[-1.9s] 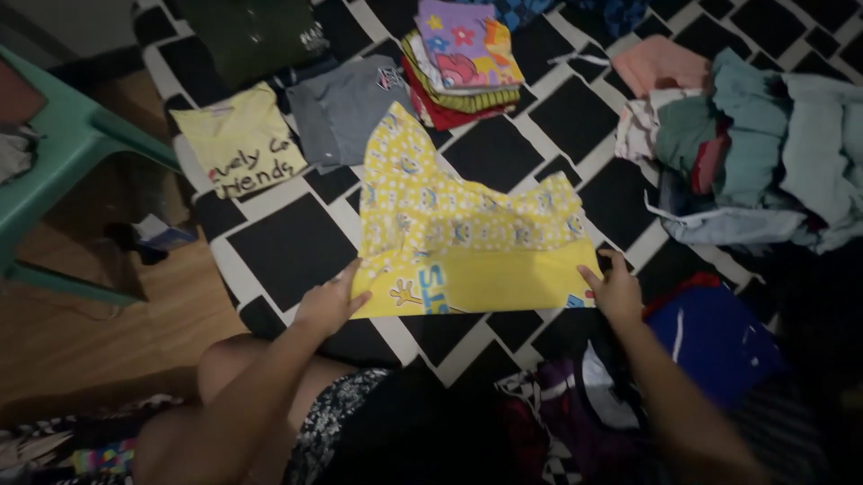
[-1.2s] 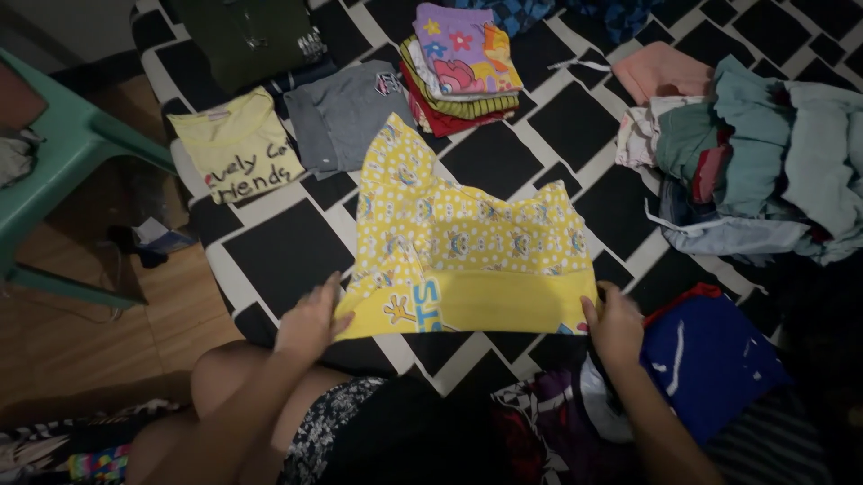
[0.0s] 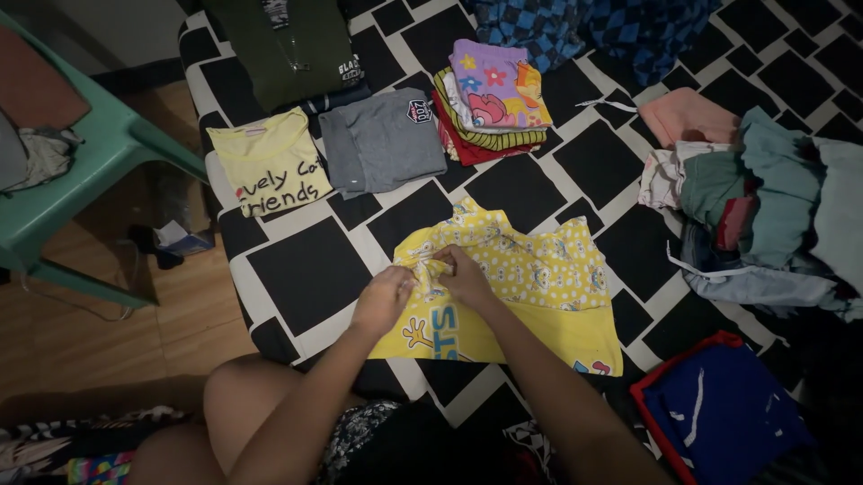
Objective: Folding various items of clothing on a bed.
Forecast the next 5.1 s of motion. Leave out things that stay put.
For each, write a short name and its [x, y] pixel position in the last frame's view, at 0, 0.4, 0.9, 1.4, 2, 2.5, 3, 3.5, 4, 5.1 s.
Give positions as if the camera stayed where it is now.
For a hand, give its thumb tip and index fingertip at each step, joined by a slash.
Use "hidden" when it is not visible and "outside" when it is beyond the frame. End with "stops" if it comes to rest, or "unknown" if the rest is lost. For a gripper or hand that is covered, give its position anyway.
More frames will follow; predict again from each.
yellow SpongeBob T-shirt: [502, 296] [497, 298] [488, 301] [497, 298] [496, 300] [496, 300] [497, 296] [487, 293] [478, 282] [491, 283]
left hand: [412, 284]/[410, 279] [398, 292]/[400, 275] [380, 282]/[390, 273] [384, 336]/[375, 311] [388, 321]/[366, 311] [363, 321]/[365, 298] [371, 299]/[362, 271] [409, 251]/[396, 242] [384, 233]/[381, 234] [404, 182]/[420, 191]
right hand: [438, 280]/[437, 260] [432, 287]/[437, 263] [438, 279]/[439, 270] [427, 334]/[418, 310] [401, 299]/[403, 296] [388, 325]/[390, 319] [379, 340]/[383, 303] [480, 218]/[512, 205] [476, 175]/[499, 185] [430, 203]/[415, 183]

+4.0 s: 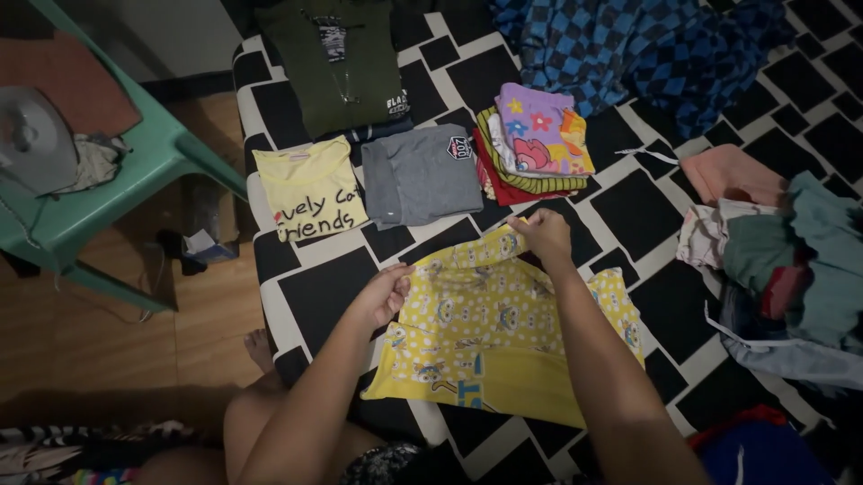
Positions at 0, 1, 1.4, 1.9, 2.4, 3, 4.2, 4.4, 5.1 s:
yellow SpongeBob T-shirt: [502, 330] [517, 333] [509, 333] [511, 326] [519, 340] [513, 349] [504, 360] [503, 360] [515, 364]
left hand: [409, 269]/[406, 269] [432, 217]/[448, 228] [419, 217]/[427, 226] [419, 223]/[420, 224] [466, 290]/[431, 247] [426, 356]/[423, 321] [390, 393]/[377, 361] [389, 398]/[375, 362] [423, 344]/[410, 287]
right hand: [509, 220]/[531, 233] [462, 248]/[449, 226] [608, 277]/[613, 262] [638, 282]/[644, 271] [636, 332]/[643, 325] [643, 365]/[650, 353] [624, 400]/[631, 390] [620, 399]/[630, 385] [565, 346]/[597, 326]

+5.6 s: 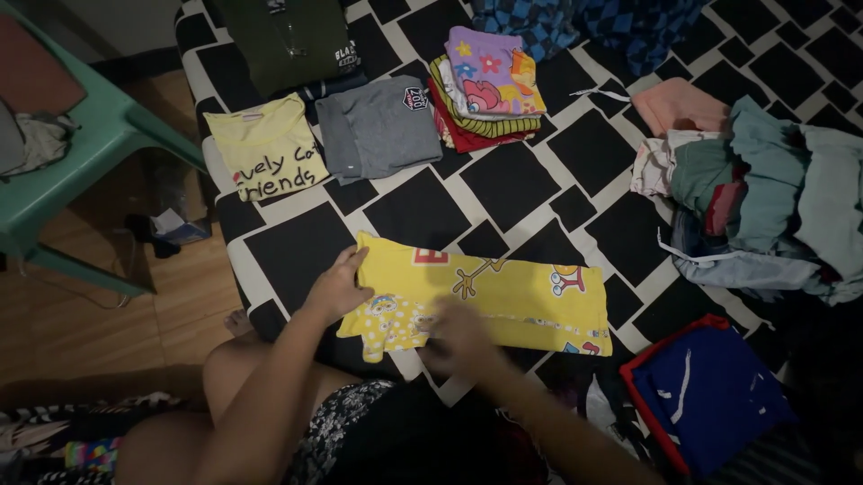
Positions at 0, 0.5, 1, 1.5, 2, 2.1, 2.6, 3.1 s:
left hand: [369, 294]/[362, 246] [371, 274]/[362, 245] [366, 279]/[375, 275] [367, 274]/[363, 275] [381, 287]/[380, 271] [382, 288]/[381, 266] [399, 291]/[390, 248] [423, 299]/[392, 251]
right hand: [431, 350]/[431, 322] [379, 350]/[377, 334] [391, 279]/[395, 284] [409, 321]/[408, 283] [426, 283]/[437, 284] [430, 279]/[438, 278] [430, 289]/[433, 269] [554, 301]/[596, 283]

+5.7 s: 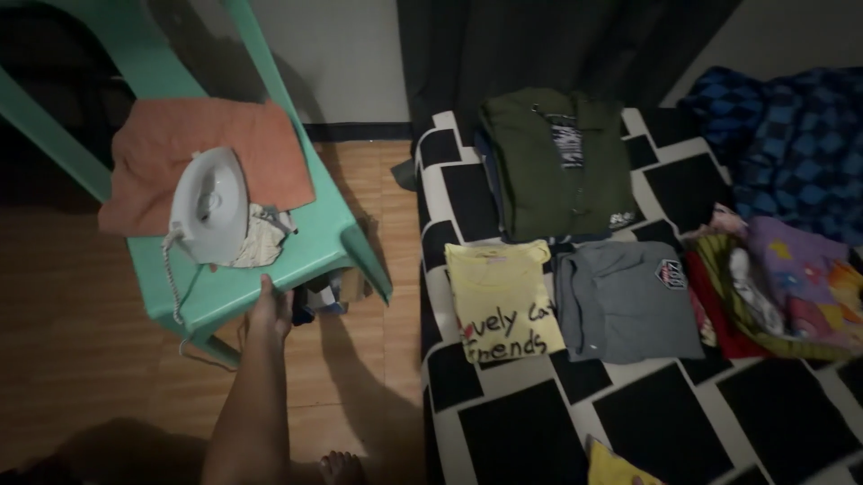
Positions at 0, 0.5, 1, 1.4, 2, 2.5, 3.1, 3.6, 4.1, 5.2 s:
yellow SpongeBob T-shirt: [620, 467] outside outside outside outside outside outside outside outside [501, 311]
green plastic chair: [243, 256] [266, 331] stops
left hand: [265, 275]/[271, 274] [348, 327]/[341, 320] outside outside outside outside outside outside outside [475, 271]/[479, 268]

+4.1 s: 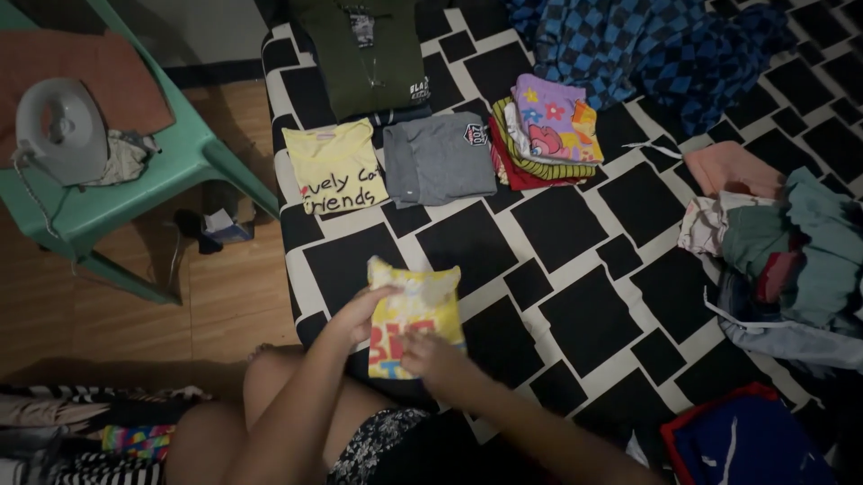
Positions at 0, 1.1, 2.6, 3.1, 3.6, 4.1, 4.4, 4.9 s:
yellow SpongeBob T-shirt: [415, 321] [347, 166] [329, 159] [338, 173] [339, 146] [340, 168] stops
pale mint shirt: outside outside outside outside outside outside outside [533, 324]
left hand: [393, 283]/[411, 290] [302, 125]/[314, 130] [335, 174]/[298, 142] [355, 188]/[338, 145] [412, 185]/[389, 145] [494, 284]/[494, 247] [511, 273]/[504, 261] [416, 302]/[411, 295]
right hand: [419, 371]/[407, 363] [391, 180]/[398, 169] [352, 192]/[345, 161] [339, 170]/[342, 136] [573, 244]/[597, 216] outside [737, 280]/[749, 270] [558, 368]/[573, 342]

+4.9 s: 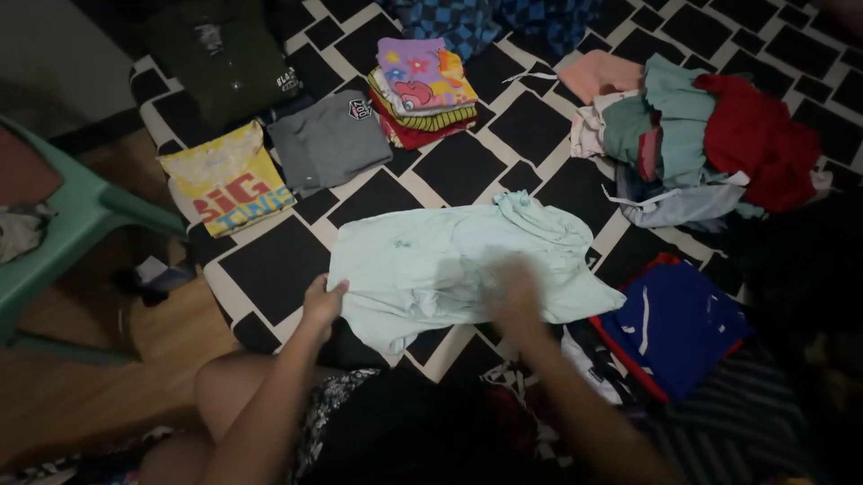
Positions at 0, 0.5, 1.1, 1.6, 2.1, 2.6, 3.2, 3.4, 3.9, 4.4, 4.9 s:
pale mint shirt: [452, 267] [437, 276] [440, 275] [493, 283] [413, 334] [382, 302] [367, 274] [373, 270] [360, 260] [352, 230] [350, 227]
pale mint pants: [502, 259] [465, 278] [678, 219] [648, 275] stops
left hand: [346, 281]/[342, 277] [346, 274]/[352, 277] [320, 274]/[333, 269] [436, 290]/[446, 278] [397, 254]/[414, 256] [340, 267]/[358, 272] [365, 272]/[374, 273] [383, 259]/[398, 277] [286, 220]/[355, 219] [185, 266]/[226, 262] [184, 228]/[238, 194]
right hand: [484, 298]/[489, 271] [499, 296]/[509, 242] [835, 203]/[795, 171] [420, 320]/[444, 282] [426, 318]/[429, 266] [452, 251]/[424, 253] [385, 229]/[372, 231] [380, 239]/[373, 239] [440, 179]/[423, 188] [554, 133]/[531, 124] [537, 156]/[509, 153]

